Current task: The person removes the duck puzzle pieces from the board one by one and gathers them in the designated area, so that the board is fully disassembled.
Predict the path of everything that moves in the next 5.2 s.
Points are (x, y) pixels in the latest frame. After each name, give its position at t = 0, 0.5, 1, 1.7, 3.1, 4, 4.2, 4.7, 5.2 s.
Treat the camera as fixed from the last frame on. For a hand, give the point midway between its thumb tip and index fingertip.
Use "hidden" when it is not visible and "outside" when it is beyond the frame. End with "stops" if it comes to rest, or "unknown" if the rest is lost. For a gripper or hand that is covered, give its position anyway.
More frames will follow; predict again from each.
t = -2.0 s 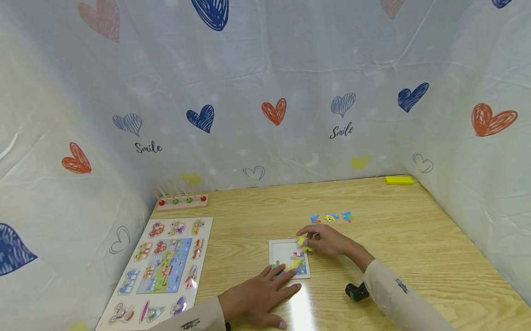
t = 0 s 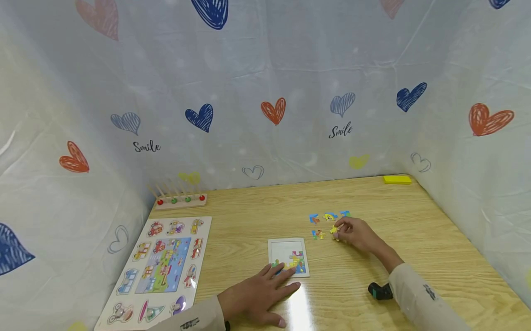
right hand: (333, 232) (331, 233) (331, 232) (333, 231) (301, 254) (293, 260) stops

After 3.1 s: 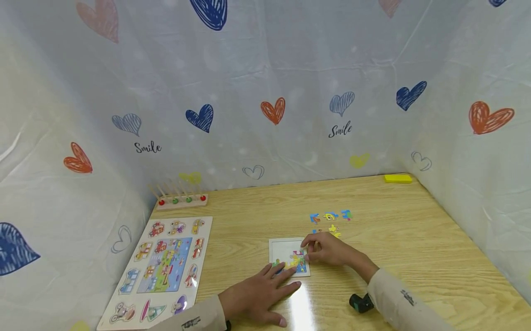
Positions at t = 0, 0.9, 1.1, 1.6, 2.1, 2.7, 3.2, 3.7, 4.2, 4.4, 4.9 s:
pink and yellow puzzle piece: (298, 254) (298, 254) (298, 254) (298, 255) (298, 255) (299, 254) (302, 248) (307, 244) (315, 243) (317, 243) (323, 244)
right hand: (302, 254) (294, 259) (294, 260) (294, 260) (294, 259) (296, 258) (298, 252) (302, 245) (310, 242) (314, 241) (321, 244)

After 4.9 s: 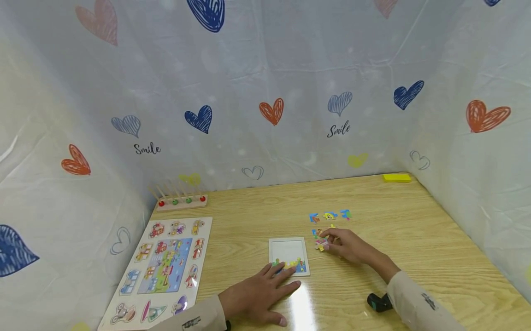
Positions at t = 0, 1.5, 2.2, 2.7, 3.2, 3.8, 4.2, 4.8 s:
pink and yellow puzzle piece: (323, 244) (348, 229) stops
right hand: (320, 243) (348, 227) (349, 228) (350, 227) (350, 229) (350, 230) (350, 229) (342, 228)

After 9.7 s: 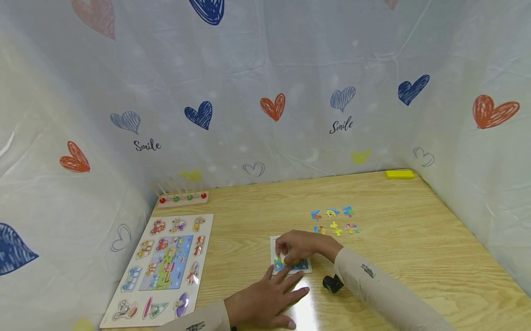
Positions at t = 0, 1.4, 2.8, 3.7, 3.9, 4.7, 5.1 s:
green and blue corner puzzle piece: (279, 263) (281, 261) (303, 243) (320, 246) (324, 246) (328, 250) (327, 250)
right hand: (282, 261) (282, 261) (300, 245) (317, 243) (321, 242) (324, 255) (323, 253)

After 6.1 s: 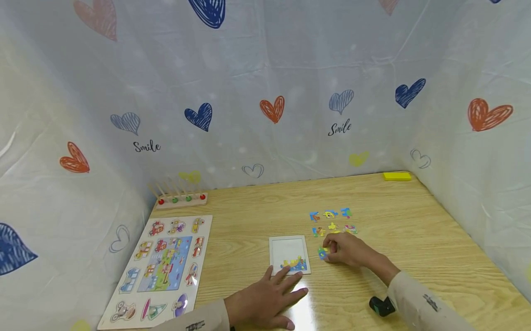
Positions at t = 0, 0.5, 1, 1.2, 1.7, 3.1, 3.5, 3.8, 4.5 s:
left hand: (300, 309) (300, 309) (301, 309) (300, 309) (305, 311) (311, 306) stops
right hand: (322, 254) (320, 254) (322, 252) (322, 250) (317, 251) (296, 251) (294, 257) stops

